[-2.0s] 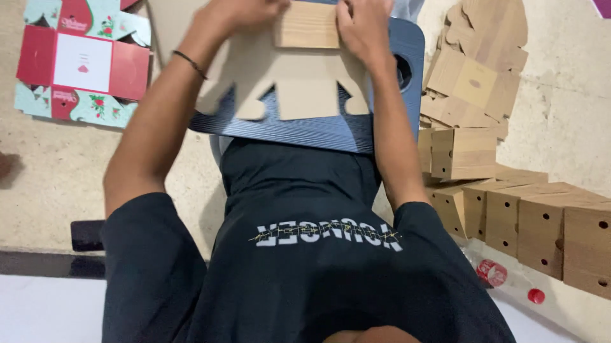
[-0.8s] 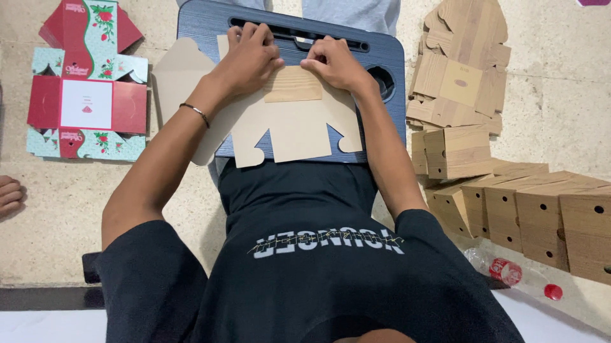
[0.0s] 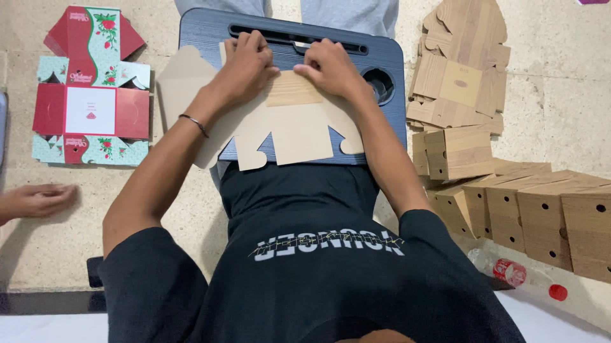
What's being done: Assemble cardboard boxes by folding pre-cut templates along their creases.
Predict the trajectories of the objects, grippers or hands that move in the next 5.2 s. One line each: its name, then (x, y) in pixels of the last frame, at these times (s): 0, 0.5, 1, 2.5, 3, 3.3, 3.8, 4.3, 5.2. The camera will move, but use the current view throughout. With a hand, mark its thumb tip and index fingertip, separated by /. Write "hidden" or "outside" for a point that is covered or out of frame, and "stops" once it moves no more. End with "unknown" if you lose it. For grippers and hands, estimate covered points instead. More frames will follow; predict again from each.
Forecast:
wood-grain cardboard box template: (270, 109) (279, 91) (296, 95) (301, 104) (305, 100) (311, 97) (315, 109) (318, 109) (321, 109)
left hand: (280, 68)/(265, 70) (257, 29)/(246, 9) (267, 52)/(266, 69) (281, 67)/(268, 64) (245, 49)/(230, 56) (253, 65)/(248, 59) (263, 68)/(263, 71) (261, 70)/(254, 76) (248, 69)/(235, 80)
right hand: (296, 65)/(310, 72) (309, 42)/(321, 51) (321, 31)/(330, 38) (289, 59)/(303, 69) (297, 45)/(309, 55) (290, 40)/(303, 57) (272, 70)/(287, 78) (268, 68)/(284, 75) (272, 65)/(282, 75)

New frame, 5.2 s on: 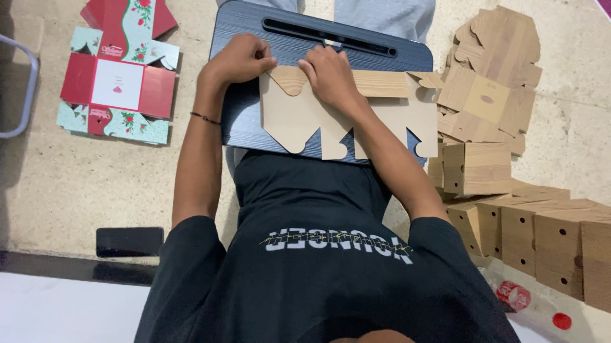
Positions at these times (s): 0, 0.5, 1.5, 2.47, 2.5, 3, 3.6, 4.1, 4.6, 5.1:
wood-grain cardboard box template: (344, 110) (344, 106) (331, 112) (303, 109) (303, 109) (293, 104) stops
left hand: (276, 61)/(261, 71) (276, 56)/(256, 66) (296, 61)/(273, 71) (270, 52)/(243, 46) (270, 51)/(243, 45) (346, 132)/(347, 120) (354, 166)/(359, 146) (352, 162)/(360, 147) (354, 162)/(361, 147) (352, 167)/(356, 147)
right hand: (300, 60)/(308, 71) (304, 57)/(314, 67) (318, 97)/(315, 87) (373, 167)/(375, 140) (379, 161)/(378, 141) (366, 141)/(380, 121) (371, 151)/(377, 120) (374, 150)/(382, 120) (367, 149)/(382, 120) (368, 151)/(381, 119)

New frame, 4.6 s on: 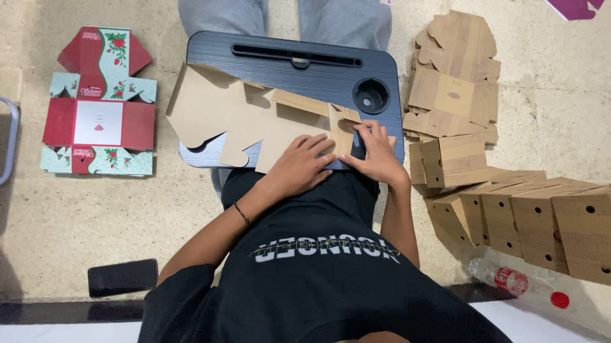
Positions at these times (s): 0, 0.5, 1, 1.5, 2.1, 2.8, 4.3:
wood-grain cardboard box template: (264, 121) (264, 120) (264, 117) (264, 118) (268, 116) (279, 124) (280, 131)
left hand: (331, 172)/(335, 156) (329, 177)/(331, 157) (326, 176)/(325, 158) (323, 179)/(328, 155) (294, 148)/(295, 146) (309, 143)/(317, 140) (310, 169)/(314, 147)
right hand: (342, 158)/(352, 129) (343, 160)/(351, 128) (347, 160)/(351, 133) (338, 158)/(346, 128) (346, 155)/(354, 126) (369, 148)/(384, 130) (331, 148)/(344, 127)

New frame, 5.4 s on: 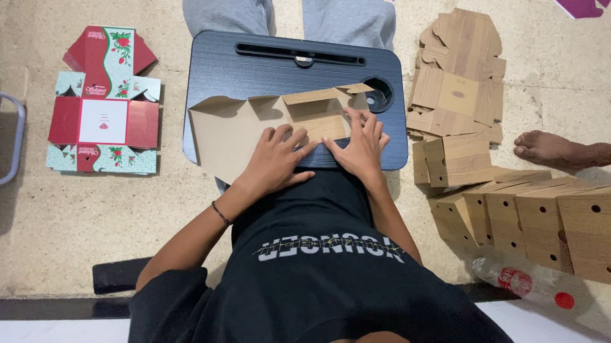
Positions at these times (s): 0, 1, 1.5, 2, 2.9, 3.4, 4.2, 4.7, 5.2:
wood-grain cardboard box template: (280, 130) (281, 130) (280, 129) (280, 129) (297, 117) (295, 132) stops
left hand: (311, 176)/(311, 146) (297, 173)/(295, 150) (307, 176)/(304, 149) (308, 185)/(309, 147) (281, 141)/(281, 118) (279, 149)/(275, 135) (264, 171)/(262, 165) (263, 170)/(260, 160) (268, 169)/(263, 157)
right hand: (327, 141)/(343, 111) (332, 138)/(348, 110) (327, 139)/(346, 109) (326, 141)/(344, 111) (344, 133)/(351, 111) (305, 170)/(308, 154) (287, 182)/(293, 165) (281, 184)/(287, 161) (279, 185)/(286, 162)

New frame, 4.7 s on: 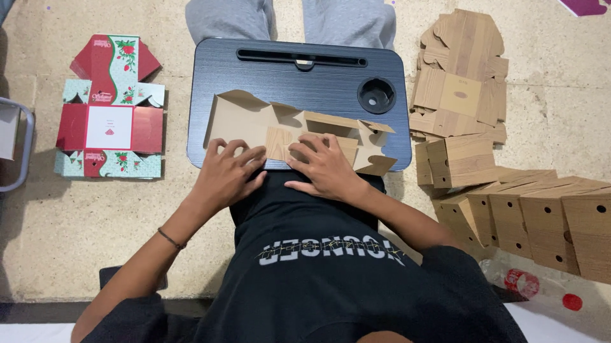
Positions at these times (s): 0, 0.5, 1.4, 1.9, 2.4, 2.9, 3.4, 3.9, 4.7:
wood-grain cardboard box template: (298, 133) (298, 132) (296, 133) (296, 134) (295, 135) (296, 135) (295, 135) (295, 134) (295, 114)
left hand: (266, 173)/(263, 163) (271, 171)/(266, 159) (240, 154)/(239, 135) (248, 175)/(247, 168) (236, 173)/(230, 168) (237, 173)/(228, 166) (235, 177)/(229, 167) (233, 169)/(226, 159) (268, 152)/(265, 126)
right hand: (284, 186)/(290, 163) (282, 187)/(289, 164) (282, 174)/(283, 159) (257, 183)/(253, 164) (260, 184)/(268, 167) (259, 184)/(265, 165) (258, 187)/(262, 166) (260, 189)/(262, 166) (329, 146)/(329, 143)

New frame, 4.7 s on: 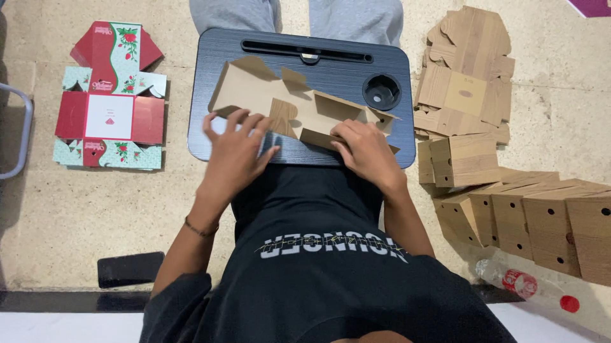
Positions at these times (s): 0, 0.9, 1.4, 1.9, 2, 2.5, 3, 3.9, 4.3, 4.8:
wood-grain cardboard box template: (300, 109) (302, 112) (297, 109) (301, 110) (301, 110) (296, 113) (295, 112) (297, 112) (293, 112) (291, 99)
left hand: (272, 147)/(269, 120) (272, 147)/(279, 147) (310, 147)/(322, 147) (321, 144)/(322, 146) (322, 142)/(323, 143) (314, 135)/(319, 137) (317, 132)/(318, 134) (328, 143)/(329, 148) (325, 143)/(328, 145) (307, 139)/(315, 141)
right hand: (333, 142)/(333, 138) (338, 135)/(335, 133) (328, 146)/(327, 143) (332, 142)/(326, 140) (333, 143)/(326, 141) (363, 175)/(367, 150) (373, 160)/(369, 155) (344, 139)/(343, 138) (332, 147)/(325, 133) (360, 138)/(357, 122)

